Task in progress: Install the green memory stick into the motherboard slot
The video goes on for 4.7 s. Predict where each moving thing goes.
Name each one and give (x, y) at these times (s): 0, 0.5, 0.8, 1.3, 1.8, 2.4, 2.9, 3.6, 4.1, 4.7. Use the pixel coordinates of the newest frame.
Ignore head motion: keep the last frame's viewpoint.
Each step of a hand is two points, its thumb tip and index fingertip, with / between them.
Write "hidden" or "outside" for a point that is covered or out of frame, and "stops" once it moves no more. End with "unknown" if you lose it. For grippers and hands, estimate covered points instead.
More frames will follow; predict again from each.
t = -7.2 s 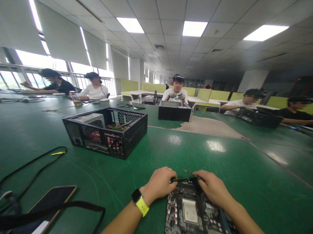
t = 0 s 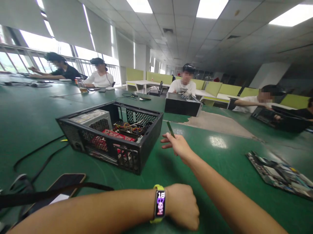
loose motherboard: (279, 174) (287, 174) (290, 177) (269, 195) (227, 215) (226, 223) (233, 222) stops
green memory stick: hidden hidden hidden hidden (203, 167) (211, 175) (216, 176) (210, 180) stops
green memory stick: (171, 130) hidden hidden hidden hidden (229, 172) (241, 170) hidden hidden hidden
left hand: (193, 221)/(185, 218) (202, 210)/(191, 204) (198, 209)/(188, 205) (198, 203)/(188, 200) (205, 211)/(194, 202) (201, 182)/(195, 181) (200, 205)/(200, 169) (206, 219)/(204, 176) (203, 216)/(201, 170) (204, 216)/(201, 172)
right hand: (166, 132)/(162, 137) (266, 169)/(267, 177) (264, 173)/(265, 177) (234, 189)/(229, 189) (203, 166)/(211, 170) (217, 178)/(219, 181) (233, 176)/(235, 178) (222, 182)/(219, 182) (224, 182)/(222, 184) (223, 183)/(219, 183)

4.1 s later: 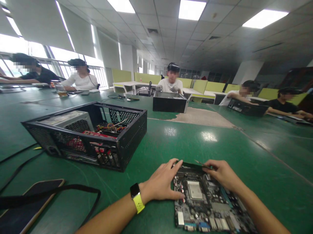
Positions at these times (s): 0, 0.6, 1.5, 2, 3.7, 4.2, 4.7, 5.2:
loose motherboard: (209, 200) (209, 200) (209, 200) (209, 200) hidden (252, 157) stops
green memory stick: (193, 166) (192, 167) (190, 167) (190, 168) hidden hidden (236, 152) (239, 148)
left hand: (185, 202)/(183, 161) (185, 201)/(183, 163) (184, 201)/(183, 163) (185, 202)/(183, 163) (167, 165)/(164, 166) stops

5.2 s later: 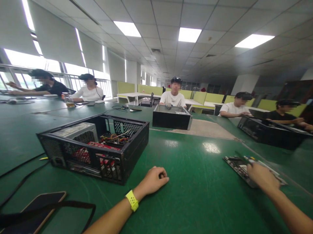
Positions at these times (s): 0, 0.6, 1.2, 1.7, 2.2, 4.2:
black open computer case: (98, 148) (98, 148) (98, 148) (98, 148) (98, 146) (183, 189)
green memory stick: (241, 161) (196, 175) (185, 185) (185, 185) (187, 185) hidden
left hand: (168, 179)/(166, 180) (169, 179)/(167, 174) (169, 182)/(169, 179) (162, 156)/(164, 147) (128, 152)/(130, 145) unknown
right hand: (248, 163)/(250, 167) (209, 175)/(211, 185) (195, 186)/(198, 197) (194, 188)/(200, 197) (196, 185)/(198, 194) (194, 178)/(191, 173)

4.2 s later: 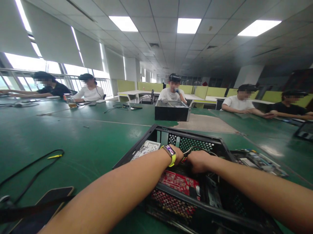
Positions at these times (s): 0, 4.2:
right hand: (194, 171)/(191, 167) (199, 160)/(195, 146)

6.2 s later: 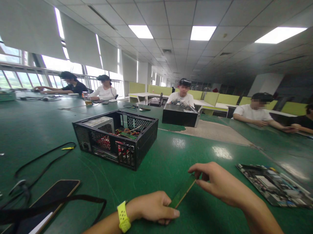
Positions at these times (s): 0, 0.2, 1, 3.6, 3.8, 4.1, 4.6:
green memory stick: (184, 190) (184, 191) (186, 190) (191, 210) (193, 210) hidden hidden
left hand: (180, 215)/(166, 226) (180, 215)/(167, 226) (180, 217)/(175, 227) (181, 213)/(174, 230) (180, 214)/(174, 229) (180, 212)/(175, 224) (181, 216)/(175, 223)

